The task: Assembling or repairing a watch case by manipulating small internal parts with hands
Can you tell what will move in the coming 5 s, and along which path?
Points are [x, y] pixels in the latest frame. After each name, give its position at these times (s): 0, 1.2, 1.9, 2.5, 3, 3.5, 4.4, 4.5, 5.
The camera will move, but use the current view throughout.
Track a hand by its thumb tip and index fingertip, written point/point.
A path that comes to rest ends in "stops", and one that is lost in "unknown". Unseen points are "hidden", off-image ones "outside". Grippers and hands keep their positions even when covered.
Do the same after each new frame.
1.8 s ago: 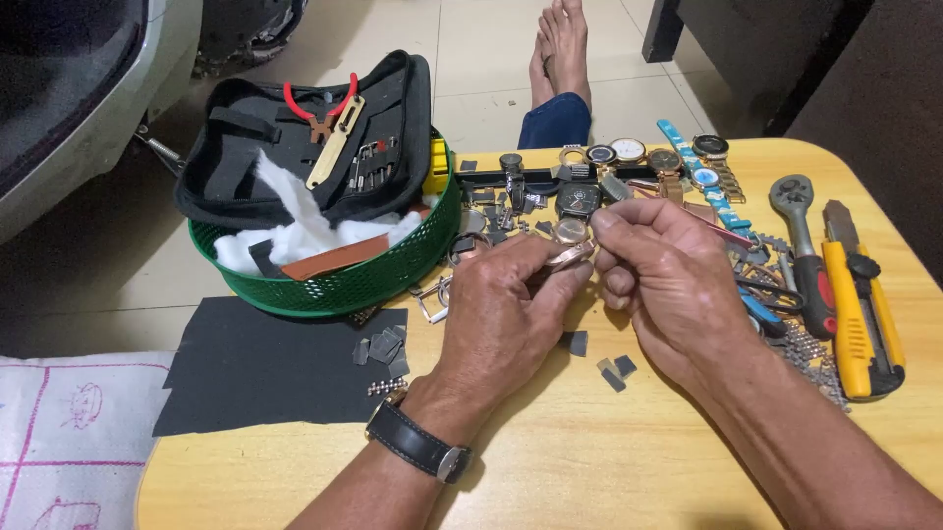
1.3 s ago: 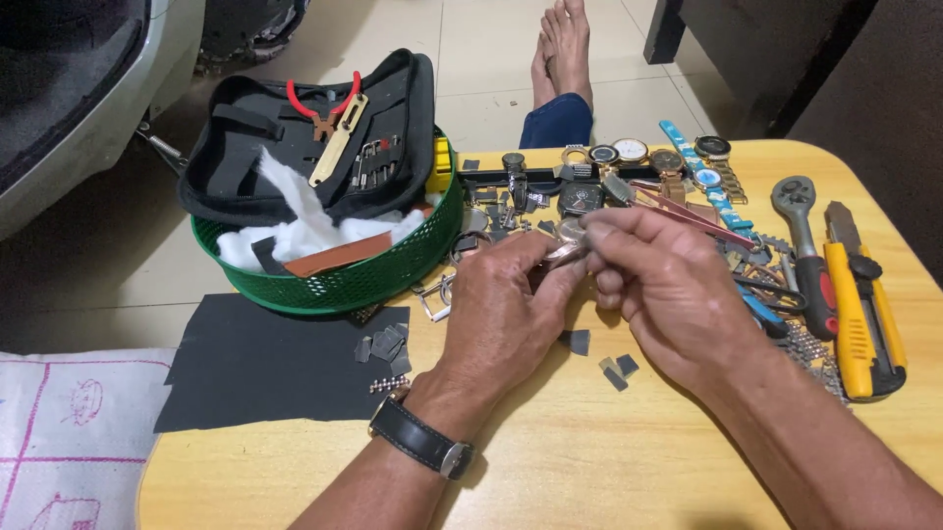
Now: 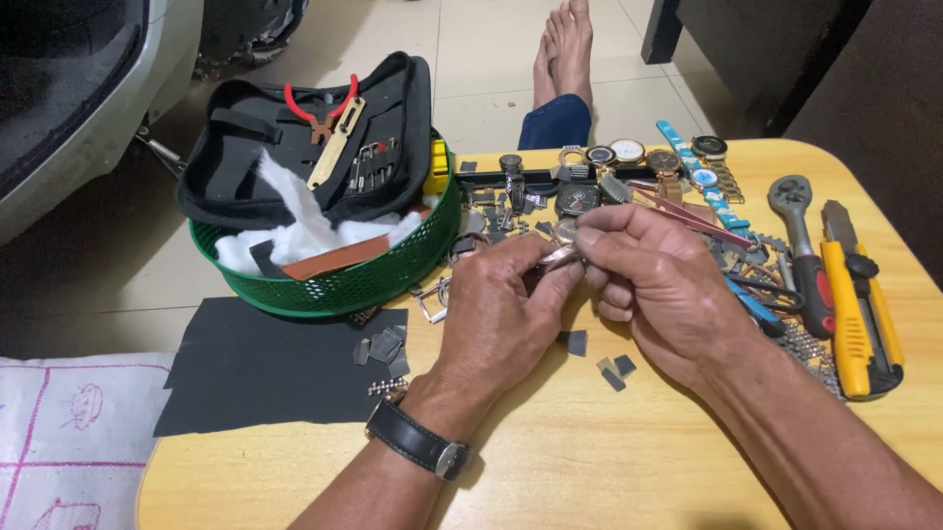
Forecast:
left hand: [574, 273]/[571, 278] [581, 275]/[579, 276] [571, 272]/[573, 274] [559, 258]/[559, 265] [568, 277]/[559, 295] [567, 276]/[559, 285] [557, 268]/[561, 268] stops

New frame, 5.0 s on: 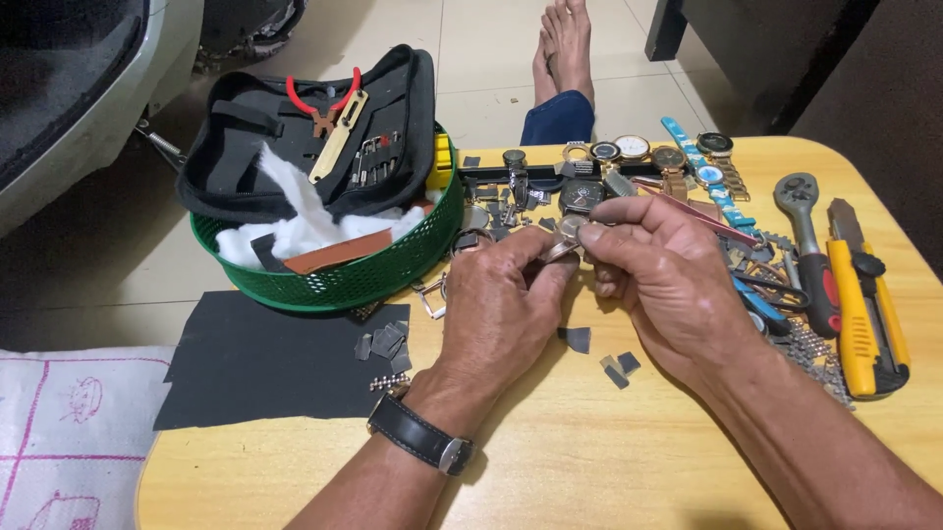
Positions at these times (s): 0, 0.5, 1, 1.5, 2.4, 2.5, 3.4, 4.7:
left hand: [565, 265]/[570, 264] [563, 264]/[571, 261] [566, 262]/[571, 265] [569, 269]/[574, 273] [566, 245]/[566, 256] [564, 243]/[565, 256] [560, 255]/[563, 259] [556, 242]/[561, 247]
right hand: [595, 235]/[594, 212] [597, 238]/[588, 218] [595, 239]/[588, 220] [595, 242]/[589, 223] [594, 237]/[582, 219] [590, 240]/[584, 225] [585, 241]/[568, 226] [592, 243]/[581, 241]

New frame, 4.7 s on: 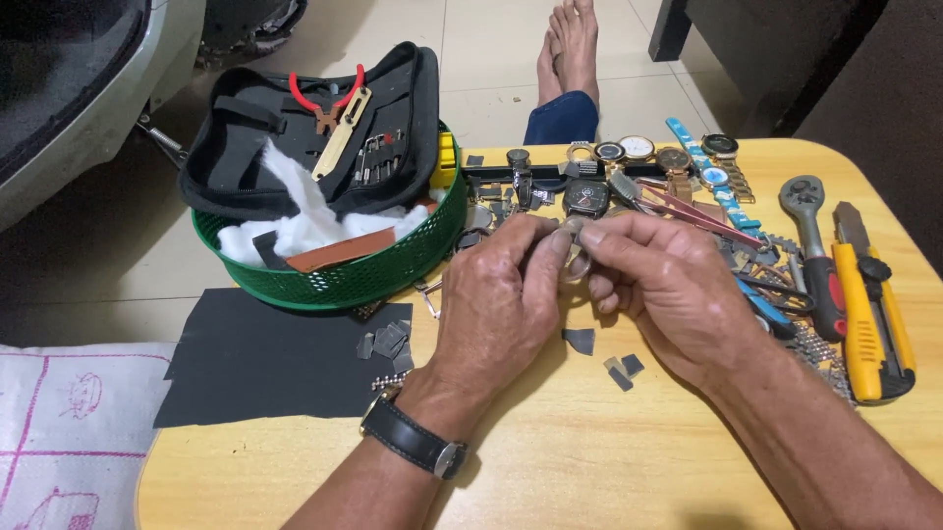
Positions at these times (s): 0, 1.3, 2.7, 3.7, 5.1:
round metal watch case: [573, 253] [563, 247] [566, 246] [560, 258] [556, 262]
small folded sandpaper piece: [576, 230] [588, 226] [605, 224] [573, 241] [563, 247]
left hand: [560, 243]/[565, 247] [588, 260]/[584, 249] [580, 257]/[575, 256] [568, 272]/[560, 234] [556, 271]/[554, 224]
right hand: [597, 243]/[585, 241] [606, 233]/[594, 232] [630, 215]/[624, 220] [594, 244]/[598, 241] [579, 248]/[568, 243]

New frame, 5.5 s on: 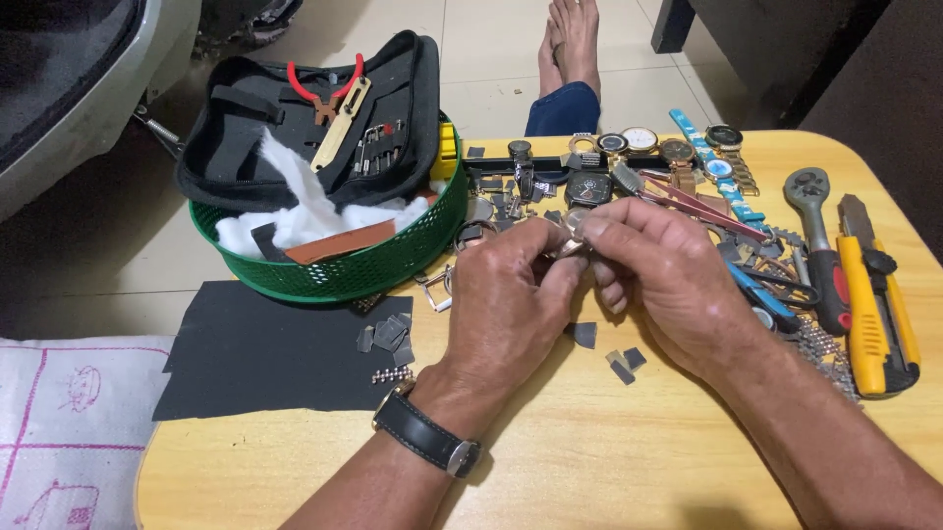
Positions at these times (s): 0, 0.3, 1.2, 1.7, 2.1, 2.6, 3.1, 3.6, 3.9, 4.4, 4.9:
right hand: [598, 230]/[584, 233] [592, 229]/[582, 236] [593, 240]/[585, 221] [591, 245]/[585, 230] [595, 243]/[589, 229] [589, 247]/[581, 229] [599, 233]/[592, 216] [606, 225]/[598, 210] [602, 234]/[592, 218] [586, 247]/[581, 229] [590, 243]/[582, 226]

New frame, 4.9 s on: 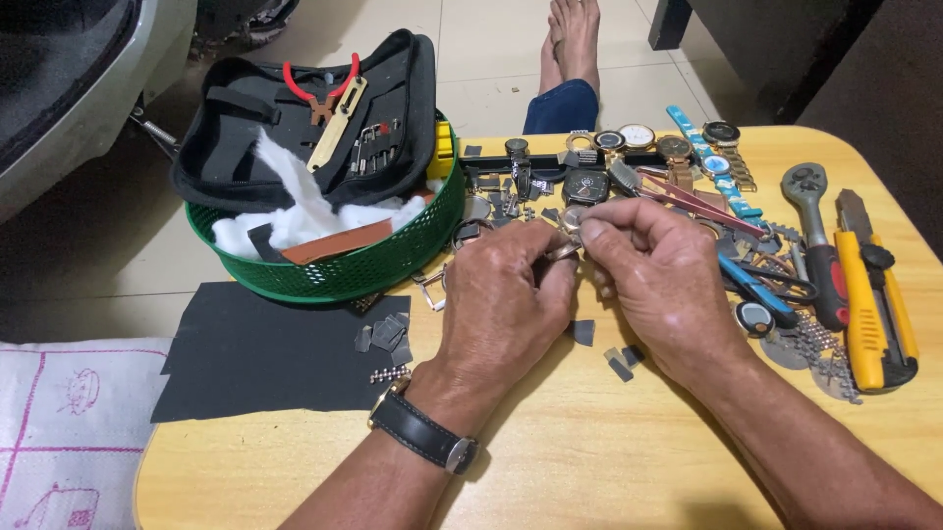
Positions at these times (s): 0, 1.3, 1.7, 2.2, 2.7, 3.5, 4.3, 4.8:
round metal watch case: [561, 252] [553, 258] [552, 258] [553, 256] [561, 252] [568, 256] [565, 239] [581, 229]
small folded sandpaper piece: [578, 238] [563, 242] [562, 241] [565, 241] [577, 237] [584, 238] [586, 225] [601, 212]
left hand: [559, 261]/[566, 265] [558, 265]/[562, 262] [559, 265]/[562, 261] [560, 262]/[564, 262] [561, 266]/[564, 263] [566, 262]/[573, 265] [568, 253]/[572, 233] [587, 265]/[586, 260]
right hand: [588, 240]/[581, 223] [572, 263]/[577, 234] [573, 265]/[578, 233] [572, 263]/[578, 240] [591, 254]/[591, 222] [599, 244]/[602, 233] [603, 233]/[598, 221] [620, 221]/[610, 208]

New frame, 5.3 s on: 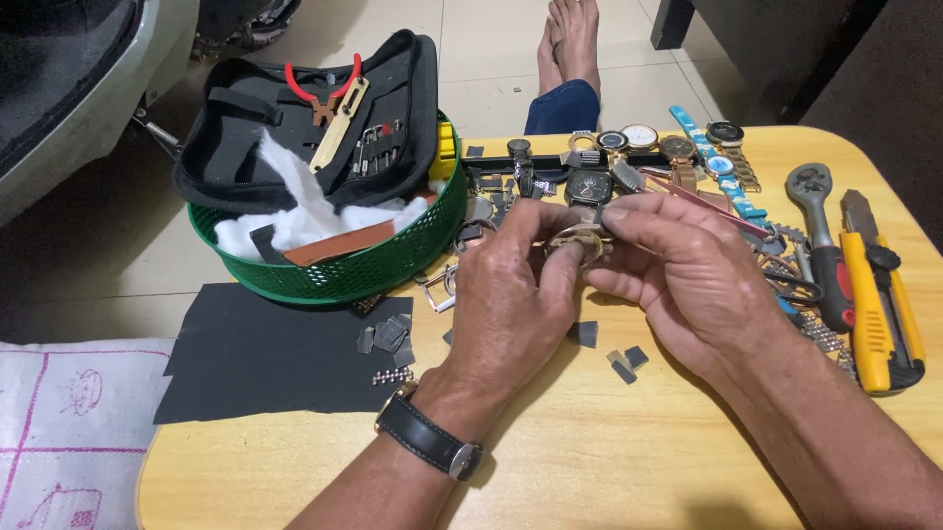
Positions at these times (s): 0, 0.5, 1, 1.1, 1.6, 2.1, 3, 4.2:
round metal watch case: [578, 243] [577, 235] [586, 244] [587, 247] [590, 248] [596, 258] stops
small folded sandpaper piece: [604, 213] [600, 220] [606, 230] [606, 233] [612, 236] [602, 239] [596, 239] [594, 238]
left hand: [575, 250]/[576, 231] [569, 245]/[571, 231] [583, 257]/[583, 244] [587, 256]/[583, 252] [591, 252]/[589, 247] [594, 262]/[589, 260] stops
right hand: [622, 216]/[609, 206] [624, 224]/[606, 211] [628, 232]/[613, 218] [626, 238]/[610, 223] [634, 227]/[618, 217] [624, 230]/[610, 228] stops

